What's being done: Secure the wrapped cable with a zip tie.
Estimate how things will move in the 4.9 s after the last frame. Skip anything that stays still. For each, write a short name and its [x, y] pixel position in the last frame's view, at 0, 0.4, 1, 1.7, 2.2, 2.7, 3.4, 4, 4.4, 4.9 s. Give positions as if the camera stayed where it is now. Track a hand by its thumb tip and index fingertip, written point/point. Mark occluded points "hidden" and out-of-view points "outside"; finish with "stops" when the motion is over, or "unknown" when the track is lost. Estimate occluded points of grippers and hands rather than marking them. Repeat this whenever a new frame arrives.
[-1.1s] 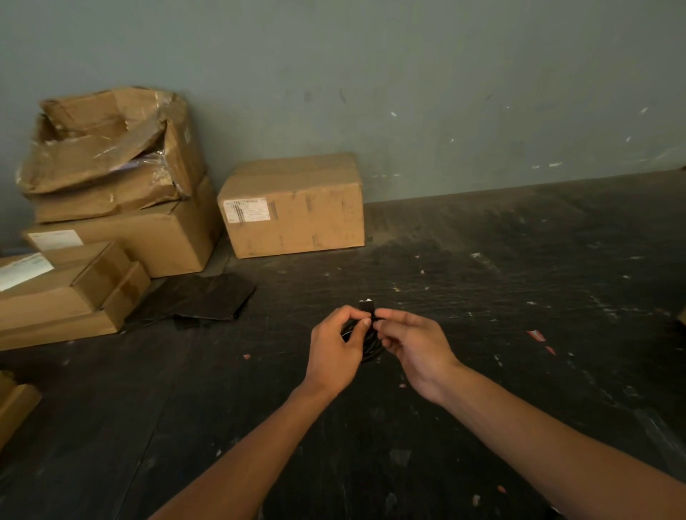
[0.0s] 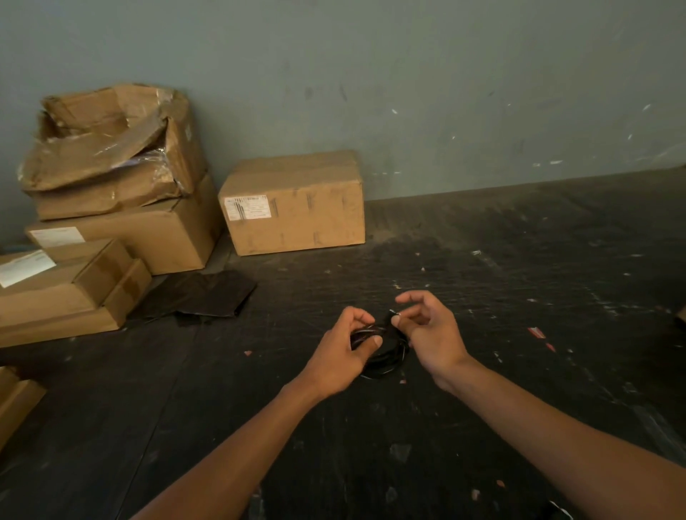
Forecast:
coiled black cable: [379, 350] [392, 325] [403, 352] [388, 384] [376, 371] [353, 352] [346, 357] [356, 338] [365, 344] [356, 345]
black cable tie strap: [556, 511] [556, 511] [556, 511] [518, 493] [389, 351] [359, 327] [353, 323] [356, 350] [355, 335] [347, 325]
left hand: [377, 338]/[375, 322] [370, 336]/[377, 329] [387, 334]/[395, 330] [381, 352]/[394, 337] [370, 340]/[388, 341] [353, 320]/[362, 329] [347, 318]/[358, 319] [351, 316]/[353, 308] [360, 331]/[365, 318] [351, 325]/[342, 315]
right hand: [394, 318]/[395, 299] [426, 315]/[428, 299] [500, 444]/[498, 433] [518, 490]/[507, 482] [392, 351]/[393, 341] [373, 329]/[379, 321] [363, 340]/[366, 332] [358, 358]/[356, 360] [360, 339]/[353, 341] [364, 345]/[360, 335]

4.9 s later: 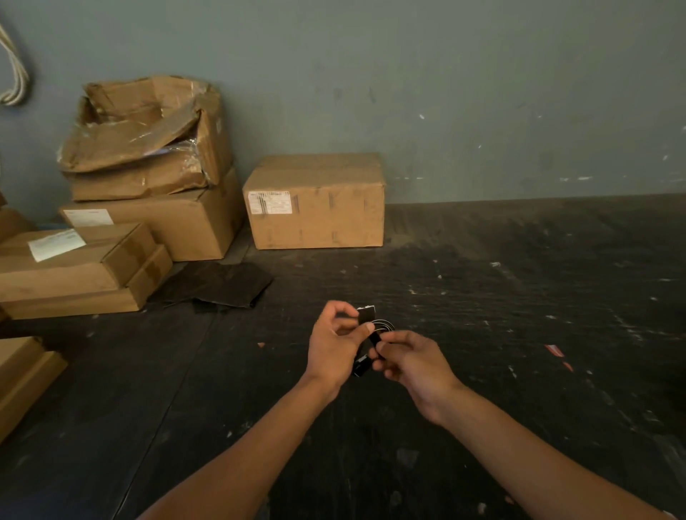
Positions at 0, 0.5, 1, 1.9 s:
coiled black cable: [372, 345] [365, 359] [370, 382] [385, 395]
black cable tie strap: [370, 324] [378, 332] [384, 350] [407, 385]
left hand: [368, 326]/[360, 314] [374, 341]/[364, 325] [384, 358]/[378, 346] [362, 379]/[359, 369]
right hand: [381, 346]/[377, 336] [384, 346]/[377, 331] [391, 350]/[384, 347] [419, 384]/[401, 373]

